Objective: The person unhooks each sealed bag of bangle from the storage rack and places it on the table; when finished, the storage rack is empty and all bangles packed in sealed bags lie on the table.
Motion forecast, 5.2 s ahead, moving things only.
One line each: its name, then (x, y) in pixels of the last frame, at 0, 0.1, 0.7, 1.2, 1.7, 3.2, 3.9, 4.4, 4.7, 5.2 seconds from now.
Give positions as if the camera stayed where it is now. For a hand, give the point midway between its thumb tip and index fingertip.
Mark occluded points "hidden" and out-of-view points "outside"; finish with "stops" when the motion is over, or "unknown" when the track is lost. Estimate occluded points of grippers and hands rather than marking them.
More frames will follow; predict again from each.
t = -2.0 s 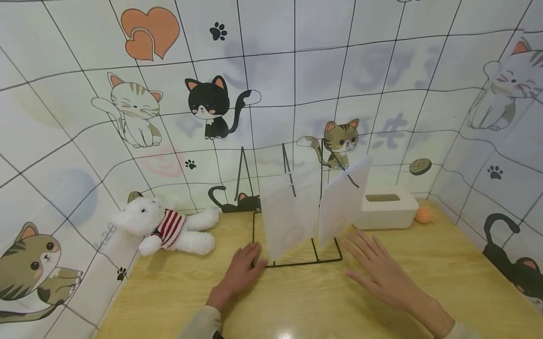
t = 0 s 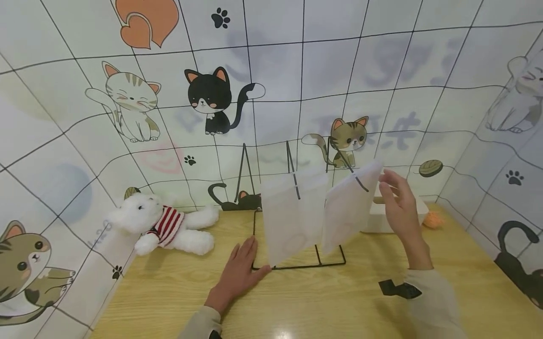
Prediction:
sealed bag with pink bangle: (350, 207) (350, 207) (351, 207) (353, 210) (353, 210) (356, 213) (361, 217) (363, 220) (366, 221) (368, 222)
right hand: (388, 177) (386, 177) (388, 180) (390, 184) (385, 183) (392, 186) (395, 187) (397, 189) stops

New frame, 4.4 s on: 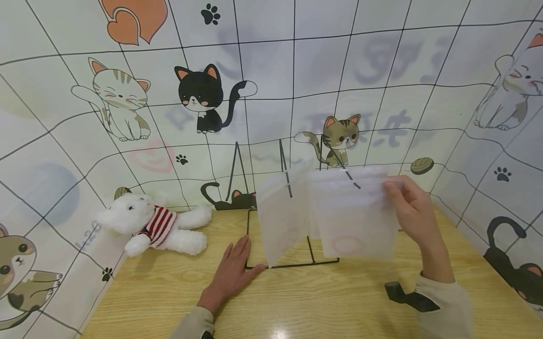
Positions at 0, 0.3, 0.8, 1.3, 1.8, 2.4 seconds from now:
sealed bag with pink bangle: (356, 218) (358, 218) (360, 220) (363, 221) (368, 224) (400, 239)
right hand: (389, 187) (390, 187) (392, 188) (395, 189) (402, 192) (433, 206)

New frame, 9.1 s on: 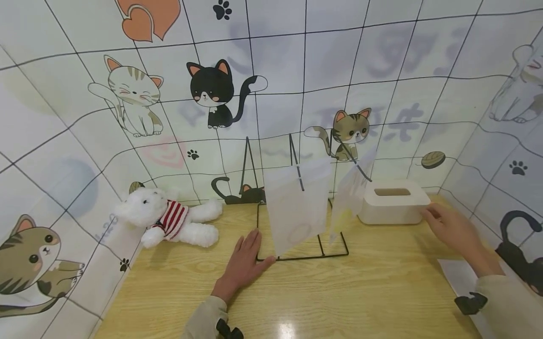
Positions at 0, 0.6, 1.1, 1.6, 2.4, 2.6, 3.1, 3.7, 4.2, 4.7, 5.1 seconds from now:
sealed bag with yellow bangle: (350, 198) (350, 198) (350, 198) (350, 198) (354, 196) (352, 196) (355, 200) (354, 201) (358, 201) (360, 203) (362, 203)
right hand: (424, 212) (390, 193) (385, 180) (379, 177) (381, 177) (385, 175) (389, 172) (387, 173) (390, 174) stops

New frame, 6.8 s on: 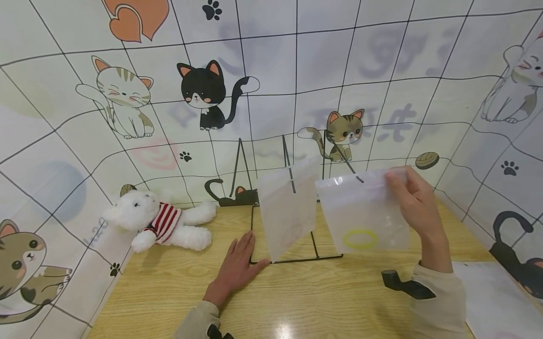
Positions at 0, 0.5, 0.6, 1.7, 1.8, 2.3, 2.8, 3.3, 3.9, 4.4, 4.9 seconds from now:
sealed bag with yellow bangle: (365, 212) (368, 213) (369, 213) (372, 216) (371, 217) (366, 230) (371, 256) (376, 256) (387, 267) (395, 281) (401, 288)
right hand: (392, 176) (394, 178) (395, 178) (398, 181) (398, 182) (396, 195) (395, 218) (403, 216) (408, 219) (414, 229) (412, 234)

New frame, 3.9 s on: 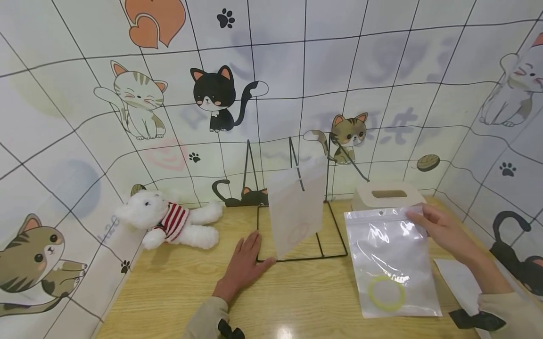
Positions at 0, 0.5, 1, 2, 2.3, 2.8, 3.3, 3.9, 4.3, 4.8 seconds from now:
sealed bag with yellow bangle: (392, 262) (400, 275) (405, 282) (408, 295) (412, 297) stops
right hand: (411, 218) (416, 227) (415, 233) (420, 251) (420, 255) (423, 259) (422, 259) (417, 247) (391, 235) (357, 209)

